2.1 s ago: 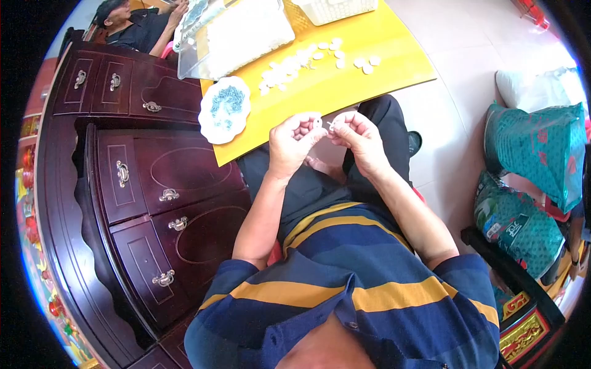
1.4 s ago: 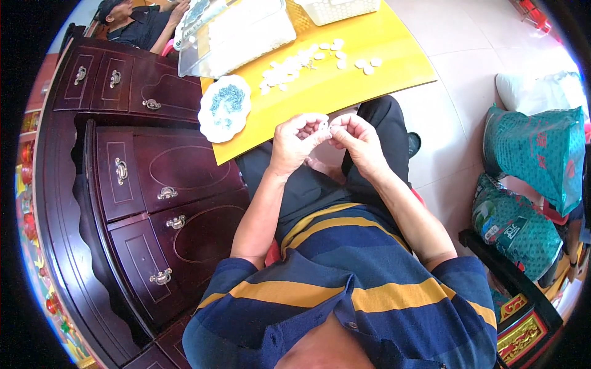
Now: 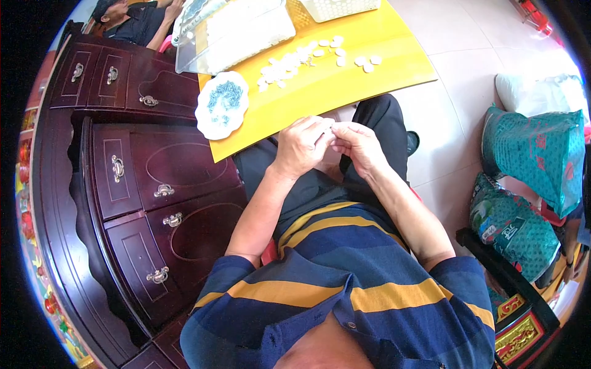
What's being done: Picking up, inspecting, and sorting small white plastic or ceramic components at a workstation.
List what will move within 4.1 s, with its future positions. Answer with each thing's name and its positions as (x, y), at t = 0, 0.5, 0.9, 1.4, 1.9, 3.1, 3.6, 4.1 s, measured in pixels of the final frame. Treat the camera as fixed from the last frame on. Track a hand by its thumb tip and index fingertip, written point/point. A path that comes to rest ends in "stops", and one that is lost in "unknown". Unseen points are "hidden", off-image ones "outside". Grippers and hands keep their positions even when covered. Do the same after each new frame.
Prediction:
small white round plastic component: (331, 132) (335, 124) (375, 87) (384, 69) hidden (378, 70) stops
small white plastic base piece: hidden hidden hidden hidden hidden hidden (345, 101) (363, 106)
left hand: (330, 133)/(330, 124) (326, 131)/(321, 115) unknown
right hand: (336, 127)/(331, 128) (343, 121)/(335, 124) (384, 83)/(379, 92) (389, 61)/(392, 67) (337, 63)/(343, 64) (311, 90)/(318, 86) (346, 101)/(350, 98) (367, 110)/(368, 105)

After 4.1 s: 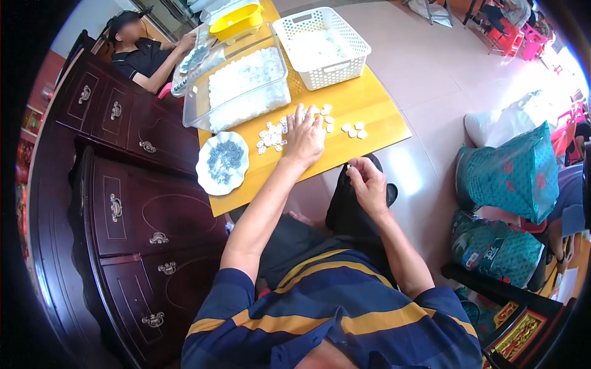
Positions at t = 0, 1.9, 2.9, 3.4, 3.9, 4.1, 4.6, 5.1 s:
small white plastic base piece: (349, 166) hidden (332, 185) (331, 186) (330, 187) (338, 176) (343, 170) (342, 171)
left hand: (323, 130)/(319, 115) (321, 185)/(325, 182) (326, 184)/(326, 170) (326, 185)/(332, 173) (325, 183)/(328, 167) (318, 172)/(319, 156) (325, 137)/(325, 129) (326, 136)/(324, 135)
right hand: (352, 170)/(353, 165) (344, 177)/(344, 179) (335, 182)/(337, 180) (334, 186)/(337, 184) (334, 184)/(335, 182) (339, 176)/(341, 174) (347, 169)/(343, 165) (346, 168)/(343, 166)

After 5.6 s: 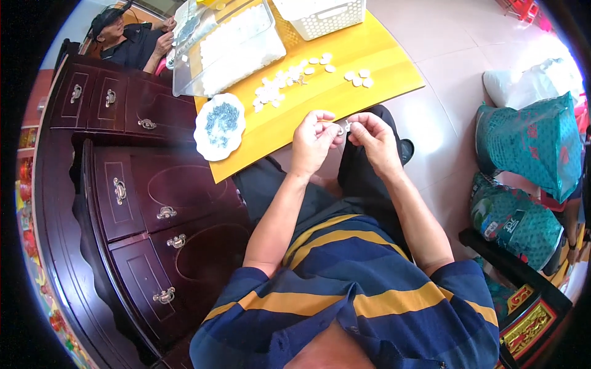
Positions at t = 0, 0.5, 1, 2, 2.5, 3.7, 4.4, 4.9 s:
small white plastic base piece: (348, 126) (348, 126) (339, 133) stops
left hand: (336, 126)/(336, 122) (339, 133)/(339, 121) (330, 129)/(331, 118) (334, 130)/(339, 123) (336, 133)/(341, 124) (346, 139)/(344, 121) stops
right hand: (352, 124)/(348, 122) (355, 123)/(350, 120) (345, 130)/(341, 128) (346, 134)/(341, 130) (346, 134)/(343, 131) (348, 130)/(348, 126) stops

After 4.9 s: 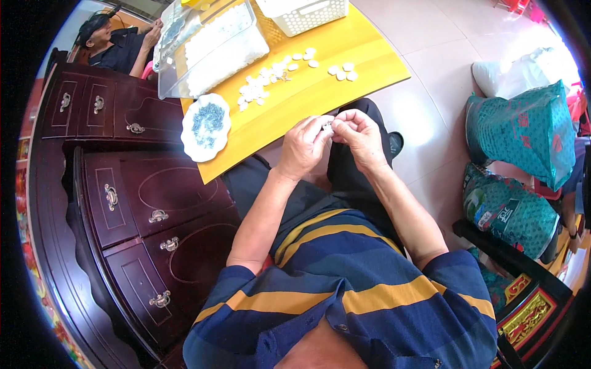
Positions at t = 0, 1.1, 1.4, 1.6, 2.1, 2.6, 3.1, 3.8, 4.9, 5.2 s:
small white plastic base piece: (328, 127) (327, 127) (350, 113) (355, 98) (351, 81) stops
small white round plastic cap: (326, 127) (326, 127) (350, 113) (355, 98) (351, 81) stops
small white plastic base piece: (260, 101) (260, 101) (260, 101) hidden hidden hidden hidden (317, 133) (323, 134) (322, 134)
left hand: (329, 129)/(330, 119) (330, 131)/(328, 120) (297, 119)/(292, 105) (270, 113)/(265, 98) (279, 120)/(270, 110) (290, 135)/(285, 131) (290, 130)/(288, 127) (315, 133)/(316, 129) (288, 81)/(287, 80) (297, 97)/(295, 96)
right hand: (335, 121)/(336, 119) (335, 122)/(335, 121) (356, 111)/(355, 106) (362, 94)/(362, 91) (358, 77)/(359, 72) (330, 130)/(330, 127) (324, 139)/(322, 137) (322, 137)/(320, 134) (325, 131)/(326, 133) (325, 132)/(329, 134)

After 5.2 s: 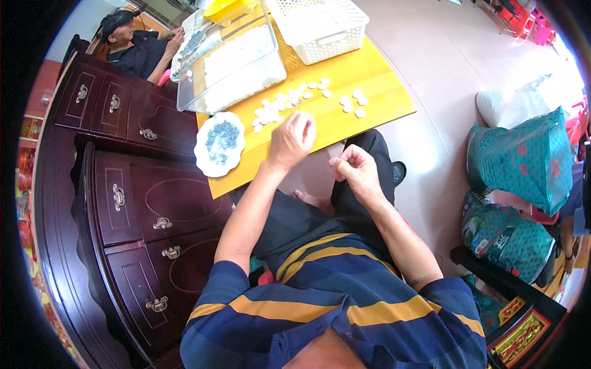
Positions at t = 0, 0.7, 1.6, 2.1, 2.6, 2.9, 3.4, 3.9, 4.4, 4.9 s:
left hand: (310, 124)/(308, 123) (326, 167)/(324, 165) (303, 139)/(303, 141) (292, 106)/(288, 106) (312, 152)/(313, 146) (321, 165)/(323, 162) (318, 162)/(318, 159) (322, 162)/(322, 161) stops

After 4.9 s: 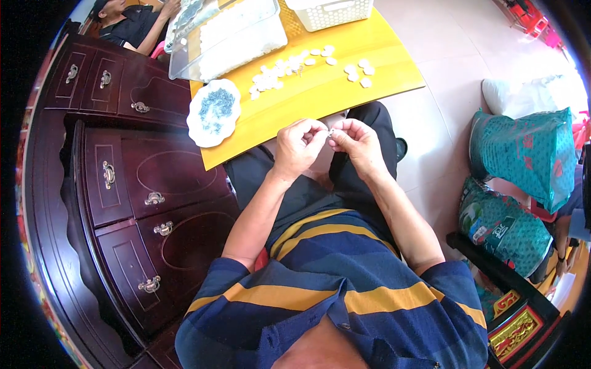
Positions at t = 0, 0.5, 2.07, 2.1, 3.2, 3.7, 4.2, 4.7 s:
small white plastic base piece: (331, 133) (332, 132) (335, 130) (335, 129) (345, 123) (344, 124) (334, 130) (332, 132)
left hand: (324, 131)/(323, 132) (326, 133)/(328, 133) (309, 127)/(310, 124) (309, 127)/(310, 124) (300, 71)/(303, 61) (297, 85)/(298, 75) (312, 122)/(313, 116) (321, 131)/(324, 123)
right hand: (333, 130)/(333, 130) (335, 131)/(335, 128) (336, 129)/(335, 126) (337, 127)/(336, 124) (346, 120)/(343, 115) (345, 122)/(342, 117) (336, 128)/(332, 125) (332, 130)/(329, 127)

